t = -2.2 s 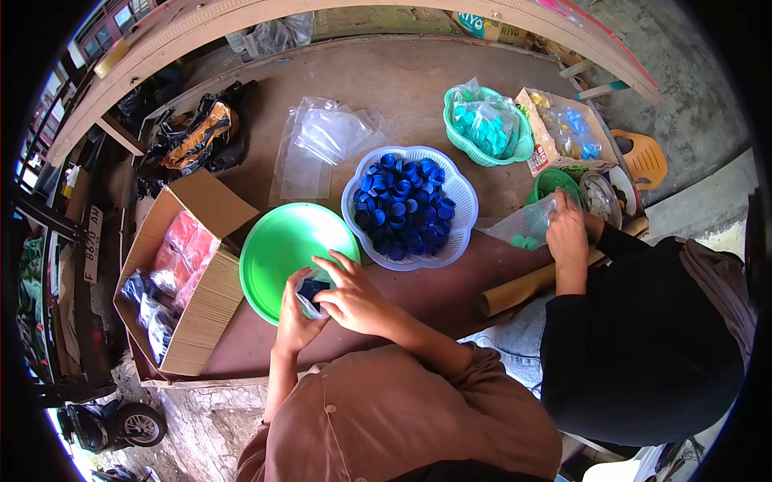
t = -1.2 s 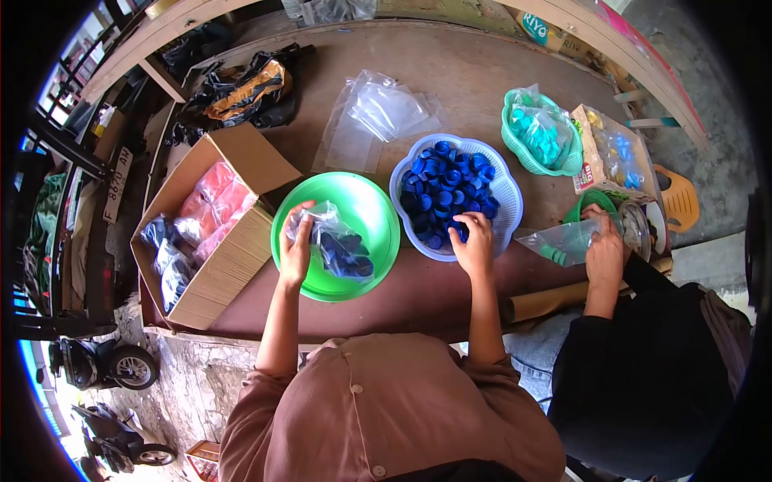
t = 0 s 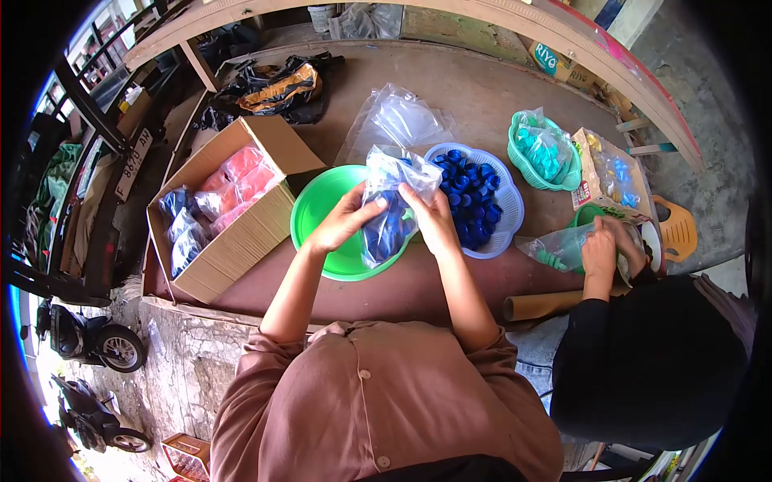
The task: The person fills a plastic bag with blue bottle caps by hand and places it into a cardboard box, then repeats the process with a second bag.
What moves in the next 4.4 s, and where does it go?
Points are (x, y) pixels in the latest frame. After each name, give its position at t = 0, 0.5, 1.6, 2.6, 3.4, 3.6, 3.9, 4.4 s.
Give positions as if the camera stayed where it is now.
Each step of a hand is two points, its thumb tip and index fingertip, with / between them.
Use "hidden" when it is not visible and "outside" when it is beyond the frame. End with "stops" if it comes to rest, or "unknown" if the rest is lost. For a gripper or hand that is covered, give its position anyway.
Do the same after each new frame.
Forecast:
clear plastic bag of blue bottle caps: (391, 207) (416, 210) (428, 219) (453, 226) (455, 233) (460, 230) stops
left hand: (387, 207)/(388, 186) (422, 212)/(419, 194) (422, 232)/(414, 192) (450, 225)/(457, 197) (454, 225)/(453, 216) (456, 240)/(452, 223) (453, 226)/(449, 211) (456, 219)/(458, 207)
right hand: (399, 189)/(397, 178) (442, 198)/(432, 186) (436, 223)/(449, 196) (460, 230)/(469, 216) (471, 219)/(468, 219) (477, 220)/(479, 213) (461, 231)/(466, 216) (460, 226)/(464, 215)

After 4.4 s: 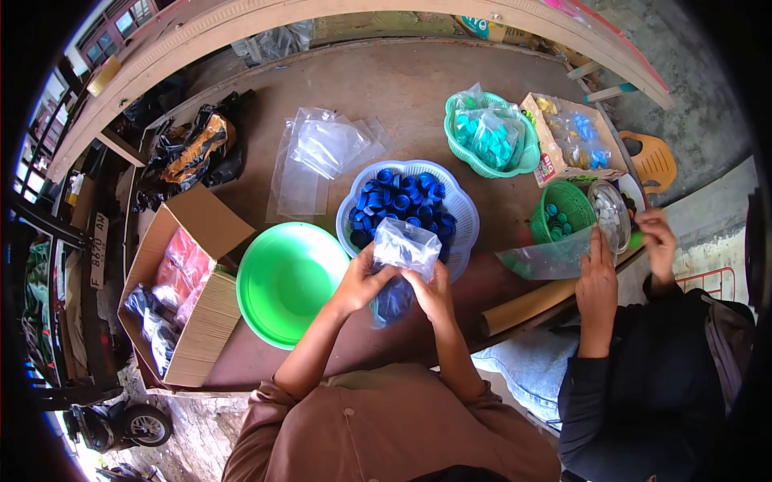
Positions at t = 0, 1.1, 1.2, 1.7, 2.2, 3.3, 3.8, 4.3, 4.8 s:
clear plastic bag of blue bottle caps: (398, 268) (338, 349) (322, 367) (268, 377) (262, 427) (231, 431) (228, 409) (225, 423) (234, 433)
left hand: (395, 264)/(396, 247) (354, 363)/(349, 328) (341, 379)/(337, 346) (258, 393)/(244, 364) (254, 450)/(253, 416) (240, 442)/(242, 416) (227, 435)/(229, 411) (232, 445)/(243, 412) (238, 448)/(250, 421)
right hand: (402, 268)/(405, 252) (351, 325)/(360, 274) (343, 322)/(346, 278) (321, 349)/(326, 335) (288, 422)/(287, 420) (238, 428)/(234, 425) (218, 397)/(203, 370) (228, 419)/(229, 404) (236, 422)/(231, 419)

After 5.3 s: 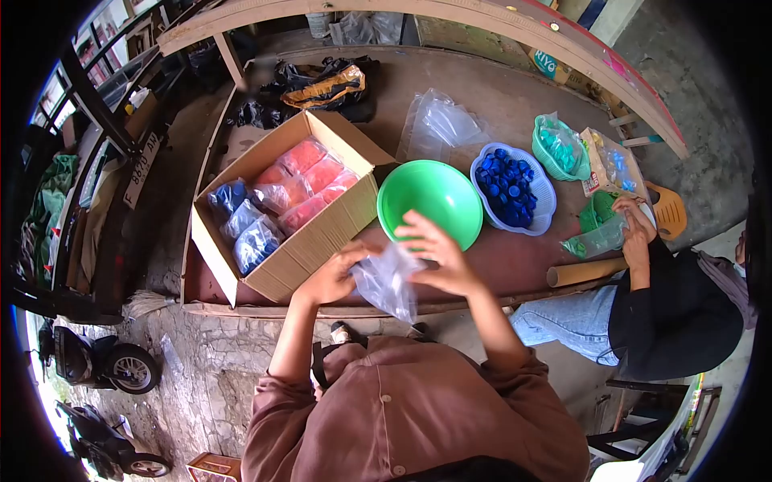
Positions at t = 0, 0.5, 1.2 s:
clear plastic bag of blue bottle caps: (386, 280) (374, 318) (359, 279)
left hand: (369, 286)/(380, 256) (369, 320)/(371, 307) (351, 285)/(345, 271)
right hand: (410, 275)/(413, 216) (384, 326)/(380, 302) (373, 275)/(369, 287)

